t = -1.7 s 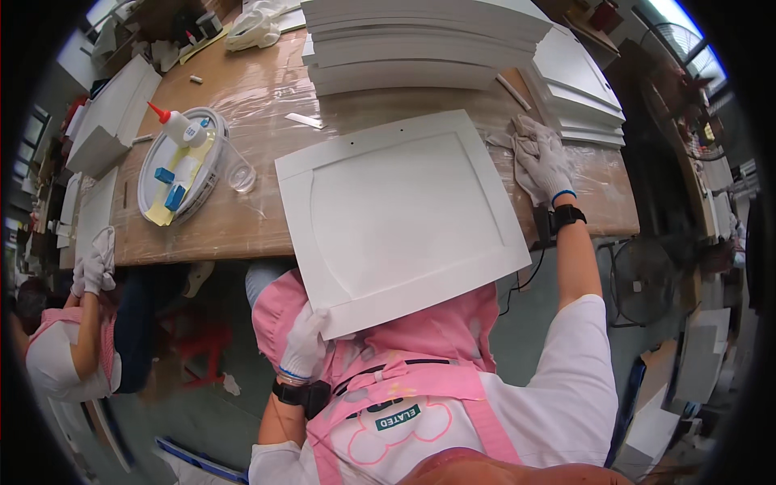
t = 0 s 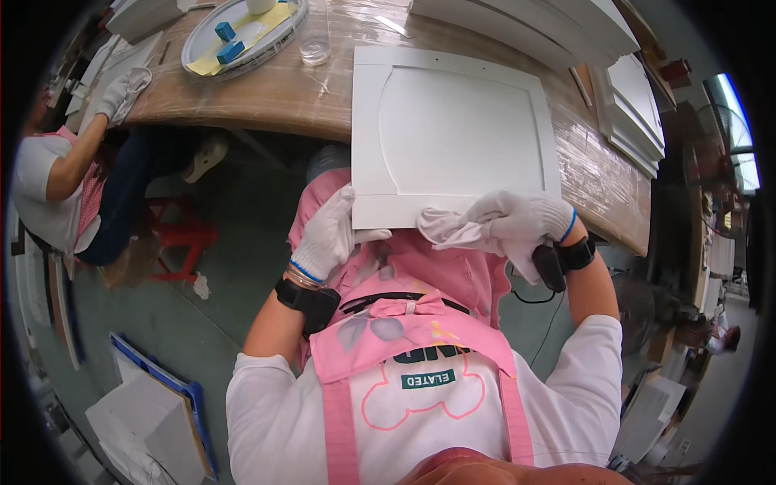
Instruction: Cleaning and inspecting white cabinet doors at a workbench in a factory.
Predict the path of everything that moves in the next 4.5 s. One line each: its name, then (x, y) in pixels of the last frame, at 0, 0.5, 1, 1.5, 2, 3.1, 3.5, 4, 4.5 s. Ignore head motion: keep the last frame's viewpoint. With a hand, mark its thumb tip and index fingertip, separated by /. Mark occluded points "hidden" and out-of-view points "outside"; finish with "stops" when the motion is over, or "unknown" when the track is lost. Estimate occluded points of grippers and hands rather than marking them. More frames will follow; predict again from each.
white cabinet door: (456, 131) (448, 136) (446, 134) (447, 143) (450, 137) (448, 150) stops
white cleaning rag: (467, 230) (414, 178) (497, 158) (595, 210) (532, 155) (542, 151) (541, 148) (551, 160) (589, 206)
clear plastic bottle: (313, 32) (313, 32) (313, 32) (313, 32) (313, 32) (329, 101) (341, 86) (362, 54) (472, 62)
left hand: (342, 185)/(372, 182) (353, 198)/(368, 192) (351, 200)/(360, 194) (347, 203)/(356, 196) (345, 165)/(351, 163) (313, 118)/(327, 72) (321, 86)/(341, 58) (347, 50)/(371, 29) (456, 65)/(473, 38)
right hand: (475, 215)/(453, 204) (444, 205)/(430, 189) (507, 177)/(501, 162) (599, 227)/(599, 217) (535, 147)/(536, 118) (548, 156)/(548, 146) (548, 156)/(549, 146) (555, 159)/(554, 151) (608, 193)/(598, 177)

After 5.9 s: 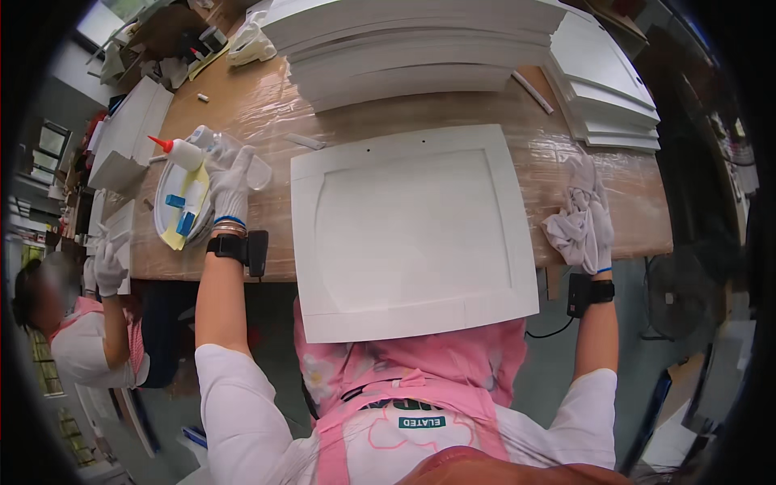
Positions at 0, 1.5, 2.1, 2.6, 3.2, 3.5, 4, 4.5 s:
white cabinet door: (410, 233) (425, 237) (424, 237) (428, 238) (419, 239) (421, 236) (427, 234) (434, 235)
white cleaning rag: (575, 218) (515, 141) (510, 142) (517, 143) (462, 161) (534, 149) (394, 169) (323, 185)
left hand: (249, 151)/(218, 146) (342, 302)/(306, 263) (342, 300)/(304, 259) (341, 301)/(312, 261) (339, 299)/(307, 260) (341, 298)/(308, 260) (348, 304)/(317, 277) (349, 302)/(337, 278)
right hand: (590, 196)/(582, 174) (510, 139)/(510, 136) (510, 142)/(511, 140) (511, 142)/(518, 139) (448, 143)/(451, 139) (531, 133)/(538, 131) (367, 145)/(383, 140) (317, 180)/(321, 177)

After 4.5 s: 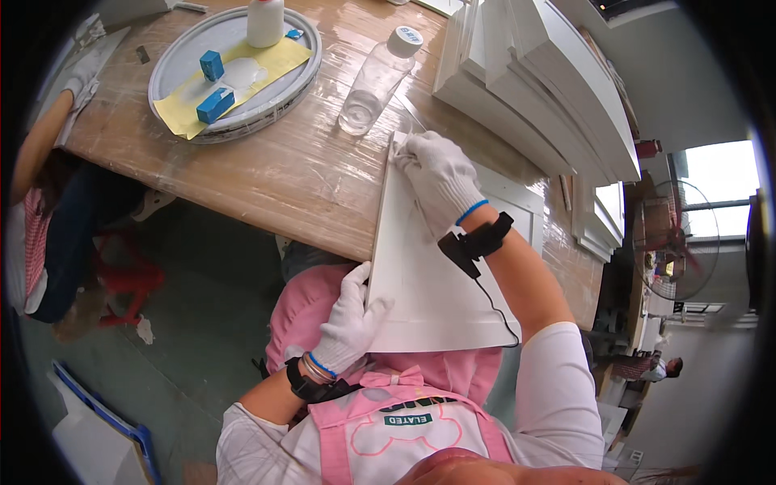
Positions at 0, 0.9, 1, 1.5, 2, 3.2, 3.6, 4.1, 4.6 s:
white cleaning rag: (410, 170) (402, 153) (396, 165) (407, 154) (395, 182) (494, 197) (520, 209) (532, 211) (503, 191)
left hand: (385, 301)/(364, 268) (398, 303)/(395, 276) (396, 301)/(395, 275) (398, 302)/(396, 279) (396, 303)/(394, 274) (364, 299)/(363, 274) (366, 293)/(365, 269) (370, 296)/(372, 270) (370, 296)/(369, 275)
right hand: (409, 163)/(411, 161) (393, 144)/(400, 144) (388, 163)/(394, 160) (401, 136)/(408, 136) (389, 182)/(391, 177) (491, 187)/(492, 185) (521, 203)/(519, 200) (529, 203)/(529, 200) (505, 192)/(498, 183)

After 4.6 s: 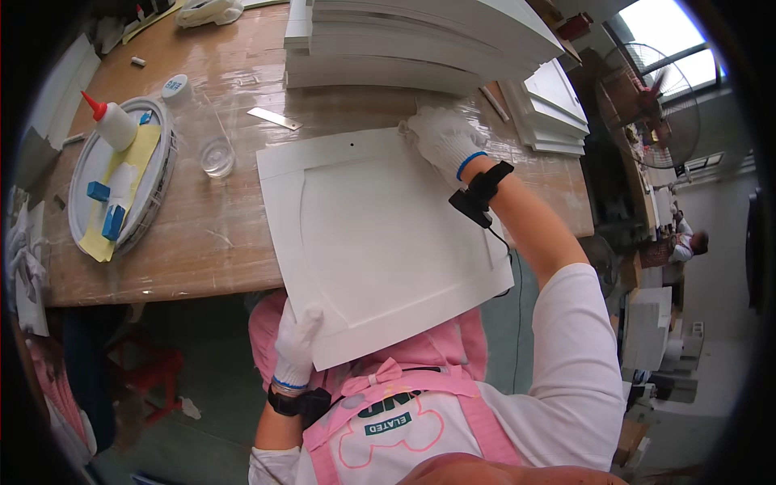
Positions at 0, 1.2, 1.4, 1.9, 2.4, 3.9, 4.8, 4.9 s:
white cleaning rag: (418, 136) (418, 131) (416, 131) (422, 127) (320, 161) (465, 252) (476, 236) (457, 240)
left hand: (314, 309)/(310, 288) (314, 306)/(312, 289) (313, 306)/(310, 288) (315, 305)/(314, 286) (313, 306)/(312, 284) (270, 312)/(319, 292) (258, 317)/(320, 291) (258, 318)/(320, 292)
right hand: (420, 137)/(410, 130) (420, 136)/(417, 129) (419, 134)/(417, 126) (424, 127)/(422, 122) (328, 169)/(323, 162) (453, 273)/(449, 256) (486, 207)/(476, 191) (458, 215)/(456, 191)

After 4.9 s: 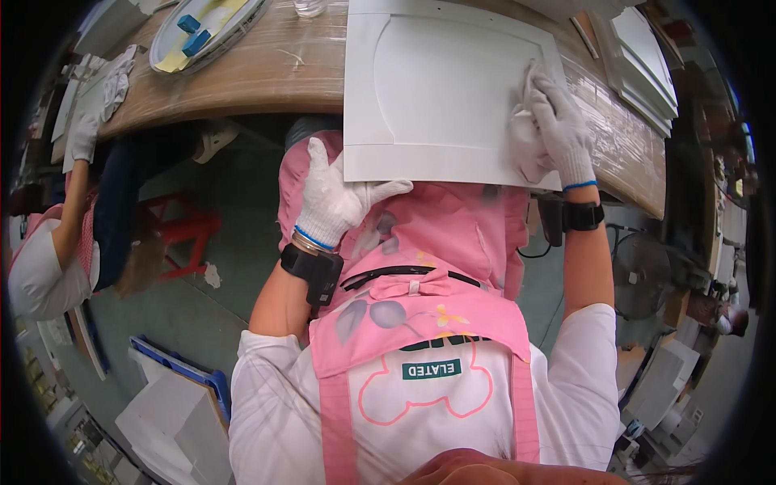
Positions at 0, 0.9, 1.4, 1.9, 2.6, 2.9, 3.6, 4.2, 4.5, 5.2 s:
white cabinet door: (456, 87) (467, 99) (467, 98) (468, 96) (466, 96) (465, 96) (470, 99) (450, 82) stops
white cleaning rag: (529, 133) (586, 162) (570, 163) (570, 161) (569, 163) (560, 166) (579, 162) (585, 92) (581, 88) (595, 106)
small blue block: (196, 42) (196, 42) (196, 42) (196, 42) (196, 42) (196, 42) (196, 42) (196, 42) (196, 42) (213, 31)
left hand: (306, 141)/(377, 133) (335, 144)/(356, 136) unknown
right hand: (534, 105)/(536, 87) (586, 179)/(591, 161) (567, 182)/(573, 153) (567, 180)/(571, 155) (563, 187)/(570, 155) (556, 187)/(561, 162) (578, 162)/(576, 153) (595, 82)/(600, 62) (583, 93)/(589, 75) (612, 138)/(617, 125)

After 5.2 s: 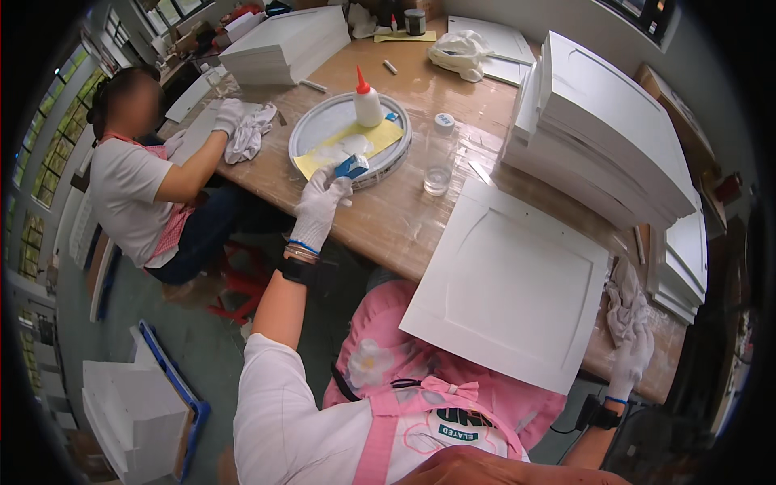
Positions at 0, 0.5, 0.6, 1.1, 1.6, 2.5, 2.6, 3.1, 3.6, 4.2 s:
small blue block: (352, 167) (428, 252) (447, 273) (524, 341) (591, 377) (567, 368) stops
left hand: (347, 177)/(344, 165) (410, 255)/(439, 237) (435, 274)/(463, 261) (484, 339)/(489, 339) (382, 287)/(374, 266) (404, 301)/(404, 292) (405, 301)/(404, 291) (406, 301)/(405, 293) (410, 301)/(409, 294) (409, 299)/(411, 297)
right hand: (630, 337)/(638, 324) (515, 309)/(512, 288) (497, 308)/(496, 280) (524, 352)/(523, 332) (591, 380)/(600, 362) (564, 378)/(574, 356) stops

